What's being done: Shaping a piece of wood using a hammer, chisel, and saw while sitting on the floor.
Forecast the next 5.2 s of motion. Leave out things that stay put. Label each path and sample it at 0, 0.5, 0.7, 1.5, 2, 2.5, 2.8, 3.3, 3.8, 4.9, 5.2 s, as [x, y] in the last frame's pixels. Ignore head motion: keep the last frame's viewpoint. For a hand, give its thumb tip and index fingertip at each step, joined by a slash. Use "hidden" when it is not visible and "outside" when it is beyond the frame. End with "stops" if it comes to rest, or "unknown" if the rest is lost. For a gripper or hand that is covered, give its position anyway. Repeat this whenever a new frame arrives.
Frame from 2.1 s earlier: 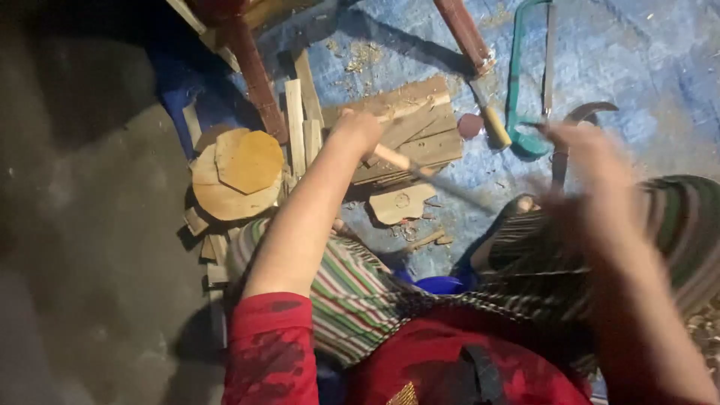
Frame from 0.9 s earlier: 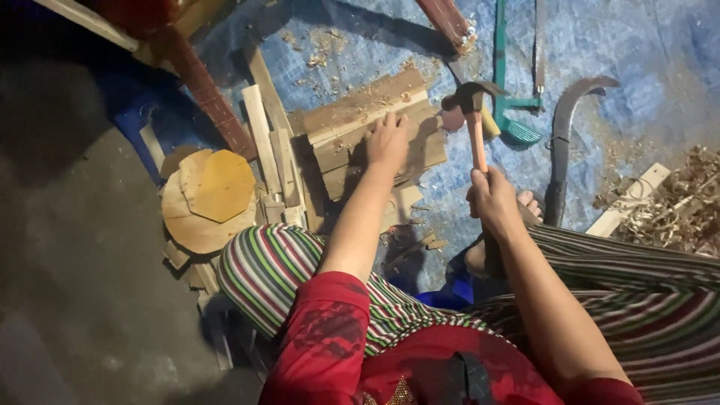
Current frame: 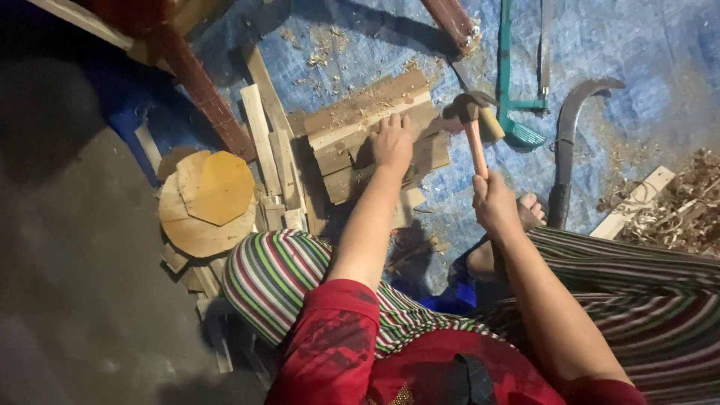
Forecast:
claw hammer: [481, 174] [476, 169] [500, 155] [502, 180] [503, 191] [510, 176] [506, 180] [500, 179] [516, 185] [552, 184] [555, 180]
short flat wood strip: [399, 133] [398, 128] [403, 131] [413, 148] [416, 150] [415, 147] [415, 147] [424, 141] [418, 125] [448, 169] [452, 180]
left hand: [406, 133]/[405, 117] [408, 132]/[404, 114] [408, 136]/[408, 116] [432, 155]/[431, 124] [436, 155]/[431, 126] [436, 152]/[431, 126] [436, 151]/[431, 124] [445, 145]/[441, 118] [421, 102]/[429, 113] [462, 148]/[466, 154] [473, 162]/[472, 171]
right hand: [475, 175]/[478, 178] [473, 170]/[470, 181] [499, 155]/[487, 157] [496, 183]/[492, 178] [494, 193]/[498, 185] [505, 181]/[499, 183] [494, 185]/[495, 185] [495, 181]/[487, 183] [508, 185]/[499, 170] [571, 152]/[586, 148] [573, 149]/[588, 143]

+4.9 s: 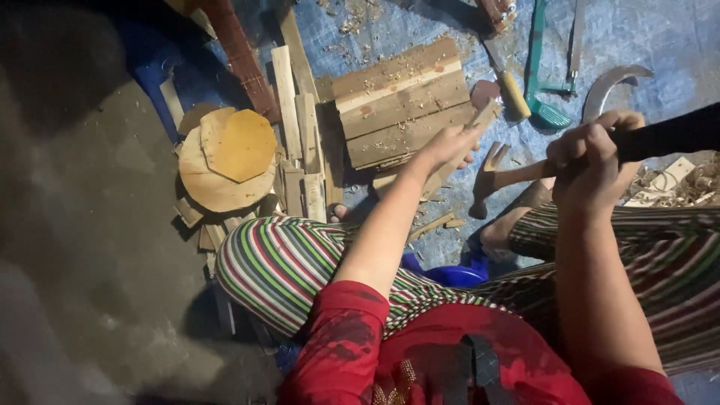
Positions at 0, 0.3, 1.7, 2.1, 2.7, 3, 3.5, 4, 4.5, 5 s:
claw hammer: [568, 163] [572, 160] [588, 171] [579, 173] [531, 175] [432, 224] [437, 229] stops
short flat wood strip: [461, 149] [464, 160] [435, 123] [402, 114] stops
maroon sandpaper piece: [485, 93] [485, 93] [485, 93] [485, 93] [485, 93] [485, 93] [485, 93] [483, 83] [489, 90] [469, 108]
clear plastic box of nails: hidden hidden hidden hidden hidden hidden hidden [468, 103] [468, 100] [498, 92]
left hand: [478, 129]/[480, 136] [487, 144]/[485, 154] [434, 134]/[430, 135] [484, 138]/[494, 125] [464, 138]/[470, 138] [439, 123]/[444, 119] [429, 118]/[430, 114] [432, 136]/[434, 134] [434, 136]/[435, 135] [435, 130]/[435, 125]
right hand: [592, 130]/[607, 127] [594, 128]/[610, 123] [624, 146]/[635, 136] [634, 146]/[643, 140] [516, 164]/[512, 155] [422, 238]/[408, 230] [475, 173]/[471, 167] [476, 116]/[477, 100] [471, 122]/[475, 106] [510, 116]/[519, 111]

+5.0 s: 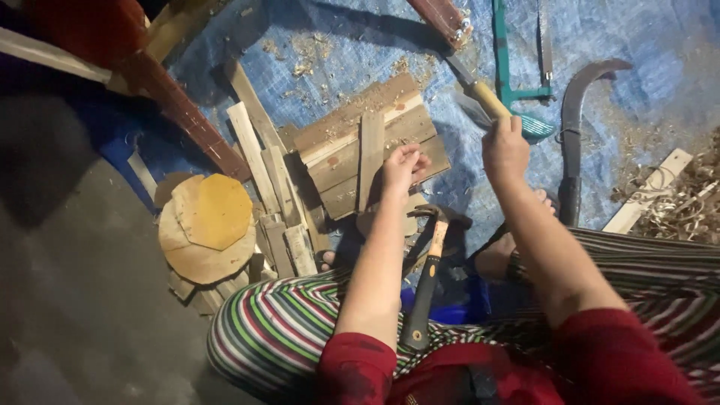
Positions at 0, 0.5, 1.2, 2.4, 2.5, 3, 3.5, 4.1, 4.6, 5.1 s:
claw hammer: [430, 270] [430, 270] [430, 270] [430, 270] [430, 270] [430, 270] [430, 270] [437, 266] [502, 287] [484, 268]
short flat wood strip: [371, 160] [371, 160] [371, 160] [371, 160] [371, 160] [374, 145] [371, 131] [353, 143] [379, 155] [380, 172]
maroon sandpaper piece: [445, 140] [420, 179] hidden [409, 147] stops
clear plastic box of nails: [477, 110] [406, 169] [417, 192] [463, 183] [463, 182] [477, 135] [449, 129] stops
left hand: [416, 152]/[417, 146] [409, 149]/[412, 138] [428, 149]/[435, 138] [469, 150]/[455, 142] [470, 148]/[455, 141] [375, 152]/[360, 148] [388, 141]/[365, 130] [346, 123]/[348, 116] [336, 131]/[326, 137] [368, 157]/[345, 140]
right hand: [493, 133]/[502, 129] [424, 202]/[426, 196] [465, 158]/[463, 159] [489, 139]/[483, 145] [488, 139]/[484, 144] [528, 106]/[520, 106] [465, 130]/[468, 128] [420, 251]/[444, 235] [483, 250]/[473, 224] [457, 233]/[460, 222]

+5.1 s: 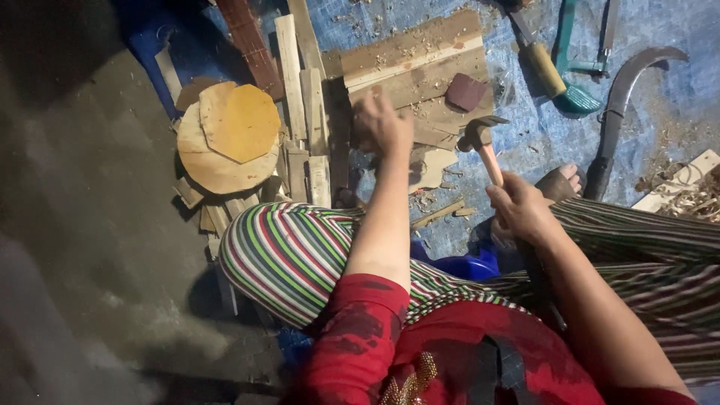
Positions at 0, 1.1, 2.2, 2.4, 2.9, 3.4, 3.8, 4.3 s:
claw hammer: [515, 219] [488, 206] [506, 195] [492, 198] [494, 195] [502, 193] [527, 226] [495, 238]
short flat wood strip: [414, 127] [410, 131] [415, 130] [414, 133] [414, 133] [417, 129] [427, 119] [485, 107]
left hand: [404, 111]/[385, 90] [427, 116]/[401, 95] [432, 115]/[404, 93] [431, 118]/[405, 95] [435, 120]/[408, 95] [436, 125]/[412, 95] [426, 137]/[431, 101] [486, 113]/[478, 111]
right hand: [487, 190]/[489, 183] [461, 189]/[467, 166] [485, 178]/[494, 157] [472, 180]/[480, 162] [476, 181]/[483, 164] [480, 183]/[488, 165] [509, 213]/[514, 178] [490, 174]/[502, 159]

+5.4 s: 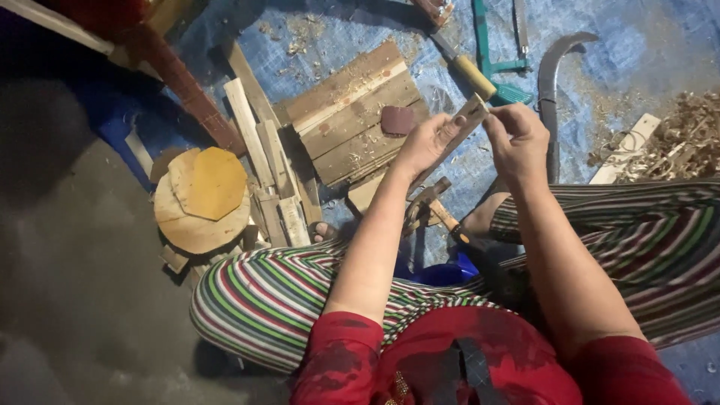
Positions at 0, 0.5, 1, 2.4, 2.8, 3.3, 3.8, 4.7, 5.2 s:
claw hammer: [464, 239] [460, 232] [476, 232] [451, 128] [466, 94] [464, 99] [441, 100] [440, 96] [439, 111]
short flat wood strip: [450, 137] [389, 115] [382, 104] stops
left hand: [459, 122]/[457, 134] [393, 137]/[379, 122] [375, 112]/[375, 100] [381, 100]/[350, 81] [380, 101]/[350, 82] [379, 100]/[349, 80] [380, 100]/[349, 78] [382, 98]/[351, 77] [385, 95]/[353, 71]
right hand: [485, 116]/[487, 112] [429, 212]/[440, 197] [451, 222]/[450, 219] [439, 125]/[444, 109] [455, 105]/[474, 69] [451, 104]/[469, 87] [435, 117]/[441, 81] [441, 109]/[442, 77] [443, 118]/[433, 88]

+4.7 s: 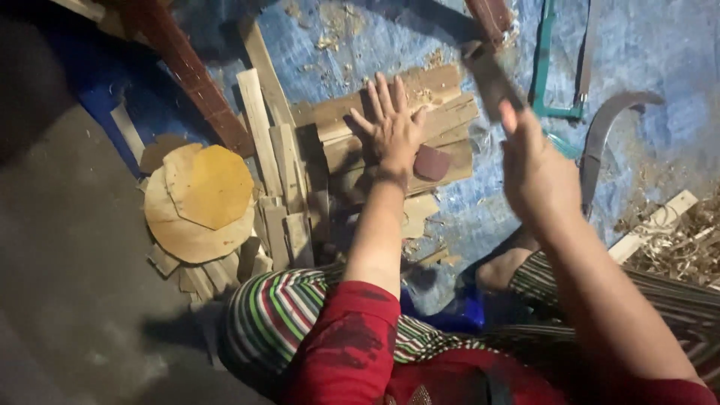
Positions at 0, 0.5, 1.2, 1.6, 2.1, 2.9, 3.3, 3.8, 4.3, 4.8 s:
claw hammer: [523, 146] [514, 160] [509, 158] [530, 139] [516, 151] [484, 286] [479, 298] [483, 299] stops
short flat wood strip: [430, 121] [427, 120] [429, 119] [435, 118] [434, 117] [446, 115] [441, 104] [449, 94] [531, 131] [537, 189]
left hand: [426, 108]/[396, 78] [430, 105]/[400, 73] [429, 109]/[403, 76] [430, 105]/[402, 74] [430, 104]/[406, 69] [452, 124]/[434, 105] [439, 124]/[427, 99] [452, 112]/[439, 87] [550, 144]/[562, 127] [544, 201]/[549, 211]
right hand: [507, 148]/[517, 112] [503, 155]/[501, 120] [501, 152]/[490, 127] [514, 137]/[520, 108] [501, 149]/[509, 120] [462, 277]/[455, 236] [459, 296]/[454, 255] [459, 296]/[460, 267] [614, 158]/[631, 142] [606, 136]/[629, 121]

